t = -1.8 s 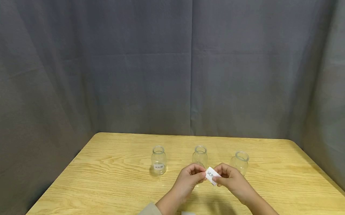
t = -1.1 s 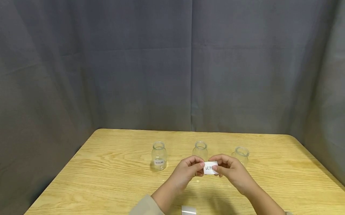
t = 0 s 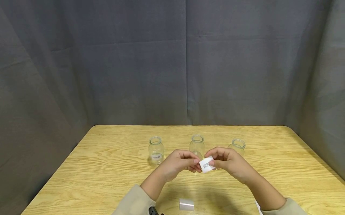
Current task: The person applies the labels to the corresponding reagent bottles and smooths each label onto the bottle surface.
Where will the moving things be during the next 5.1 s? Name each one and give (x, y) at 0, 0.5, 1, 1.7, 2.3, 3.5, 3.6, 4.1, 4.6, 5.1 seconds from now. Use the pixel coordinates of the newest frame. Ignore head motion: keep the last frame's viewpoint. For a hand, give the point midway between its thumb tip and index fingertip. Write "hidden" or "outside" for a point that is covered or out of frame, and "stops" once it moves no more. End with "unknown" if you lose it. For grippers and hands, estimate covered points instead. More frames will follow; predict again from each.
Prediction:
white label with handwritten text: (207, 164) (206, 165) (206, 167) (201, 160) (198, 164) (204, 168) (204, 168) (204, 169) (205, 169) (206, 170)
right hand: (206, 156) (205, 157) (205, 158) (207, 154) (201, 159) (201, 160) (201, 161) (202, 165) (205, 163) (205, 164)

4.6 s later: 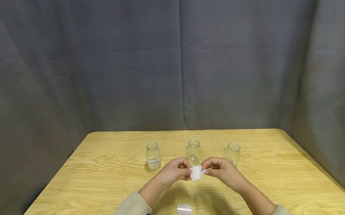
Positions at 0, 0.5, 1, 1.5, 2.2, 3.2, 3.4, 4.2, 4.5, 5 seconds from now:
white label with handwritten text: (202, 173) (203, 174) (201, 177) (198, 178) (199, 178) (197, 176) (195, 177) (195, 170) (197, 168) (196, 165)
translucent white label backing paper: (195, 173) (195, 175) (192, 178) (186, 182) (169, 195) stops
left hand: (191, 166) (191, 167) (189, 169) (183, 175) (168, 184) (186, 172) (191, 170) (191, 165) (192, 162) (191, 160)

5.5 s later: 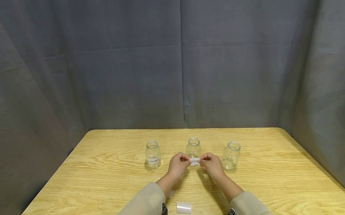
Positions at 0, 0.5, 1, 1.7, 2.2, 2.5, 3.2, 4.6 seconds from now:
left hand: (190, 158) (189, 156) (189, 155) (189, 155) (189, 150) (189, 152) (188, 153) (191, 156)
right hand: (198, 157) (198, 156) (197, 155) (198, 154) (197, 150) (196, 150) (196, 150) (207, 157)

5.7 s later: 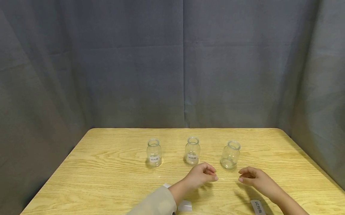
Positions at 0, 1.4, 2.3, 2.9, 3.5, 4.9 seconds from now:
white label with handwritten text: (258, 207) (257, 208) (254, 205) (248, 191) (241, 183) (230, 180)
left hand: (215, 171) (234, 190) (238, 192) (239, 189) (234, 178) (224, 170)
right hand: (235, 171) (250, 196) (250, 194) (247, 182) (240, 175) (229, 175)

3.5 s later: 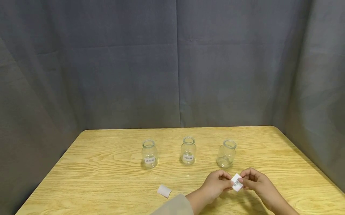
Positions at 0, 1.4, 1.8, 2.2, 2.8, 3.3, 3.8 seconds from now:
white label with handwritten text: (237, 182) (226, 180) (223, 176) (223, 175) (222, 180) (222, 184) (221, 186)
left hand: (230, 178) (220, 170) (217, 170) (217, 172) (215, 174) (213, 176) (213, 178)
right hand: (236, 174) (225, 174) (223, 173) (223, 169) (220, 171) (219, 175) (218, 176)

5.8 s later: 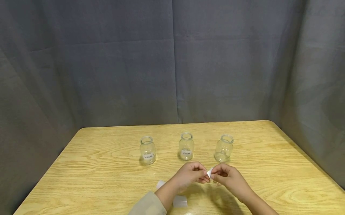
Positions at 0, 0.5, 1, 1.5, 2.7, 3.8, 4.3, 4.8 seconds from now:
white label with handwritten text: (210, 174) (211, 177) (211, 179) (211, 180) (214, 177) (217, 181) (218, 179) (219, 173)
translucent white label backing paper: hidden hidden hidden (210, 179) (207, 177) (211, 192) stops
left hand: (206, 169) (209, 171) (209, 173) (207, 174) (203, 171) (206, 172) (211, 172) (214, 167)
right hand: (209, 171) (210, 173) (209, 174) (210, 170) (213, 171) (215, 170) (215, 168) (221, 165)

